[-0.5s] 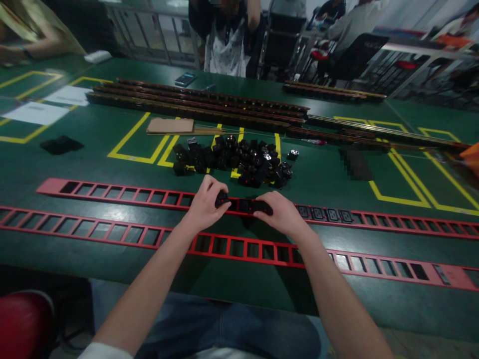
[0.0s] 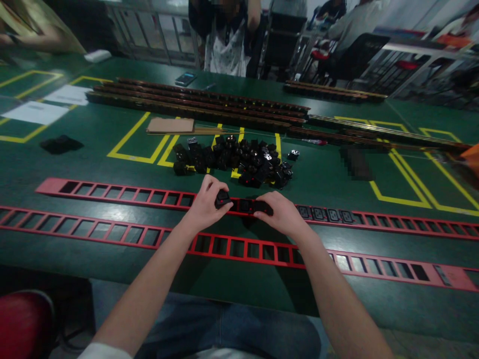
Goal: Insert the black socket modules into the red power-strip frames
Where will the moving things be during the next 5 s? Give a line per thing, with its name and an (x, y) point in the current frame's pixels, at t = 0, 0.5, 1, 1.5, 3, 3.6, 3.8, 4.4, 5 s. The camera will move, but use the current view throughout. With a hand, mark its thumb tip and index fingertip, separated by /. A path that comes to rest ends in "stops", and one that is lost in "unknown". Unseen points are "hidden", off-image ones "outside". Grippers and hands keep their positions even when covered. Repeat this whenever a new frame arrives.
black square socket module: (222, 197) (222, 192) (224, 196) (223, 195) (230, 192) (222, 184) (222, 184) (222, 186) (222, 189)
left hand: (228, 201)/(226, 191) (222, 197)/(229, 181) (223, 201)/(234, 187) (233, 203)/(228, 178) (229, 198)/(232, 180) (219, 189)/(223, 176) (222, 191)/(222, 177) (225, 192)/(220, 179) (225, 193)/(224, 181)

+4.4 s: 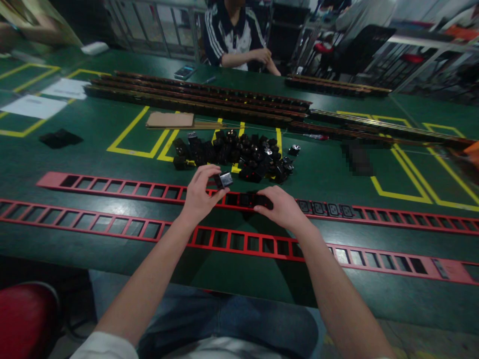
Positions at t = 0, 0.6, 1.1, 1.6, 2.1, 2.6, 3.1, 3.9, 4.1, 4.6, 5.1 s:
black square socket module: (223, 181) (223, 183) (229, 188) (230, 193) (230, 197) stops
left hand: (226, 186)/(221, 173) (225, 187)/(225, 175) (230, 194)/(233, 181) (231, 199)/(238, 182) (232, 203)/(239, 187) stops

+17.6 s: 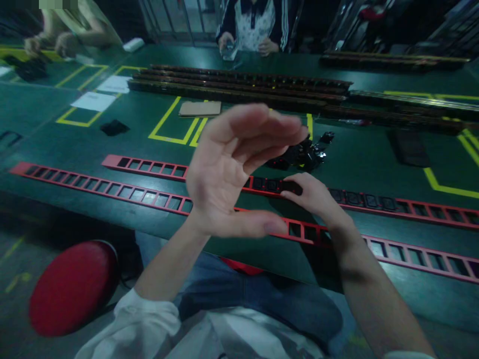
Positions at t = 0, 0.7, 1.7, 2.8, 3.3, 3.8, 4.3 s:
black square socket module: hidden hidden (218, 157) (223, 163) (223, 163) (223, 163) (227, 162)
left hand: (273, 208)/(269, 124) (220, 157)/(220, 145) (223, 164)/(223, 152) (225, 167)/(227, 157) (231, 169)/(223, 161) (232, 168)/(229, 158) (230, 167)/(229, 158)

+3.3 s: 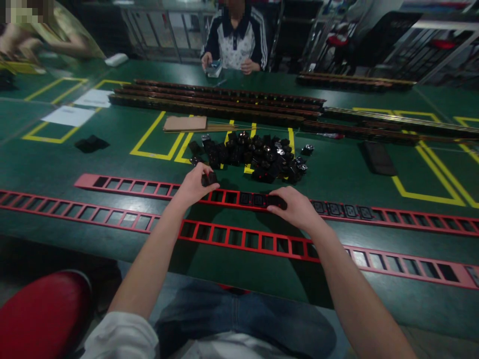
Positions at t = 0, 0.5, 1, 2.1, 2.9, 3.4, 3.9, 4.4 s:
black square socket module: (209, 178) (208, 178) (213, 176) (213, 182) (227, 196) stops
left hand: (216, 184)/(208, 176) (217, 183)/(215, 173) (215, 182)/(214, 172) (219, 188)/(216, 176) (235, 204)/(235, 190) stops

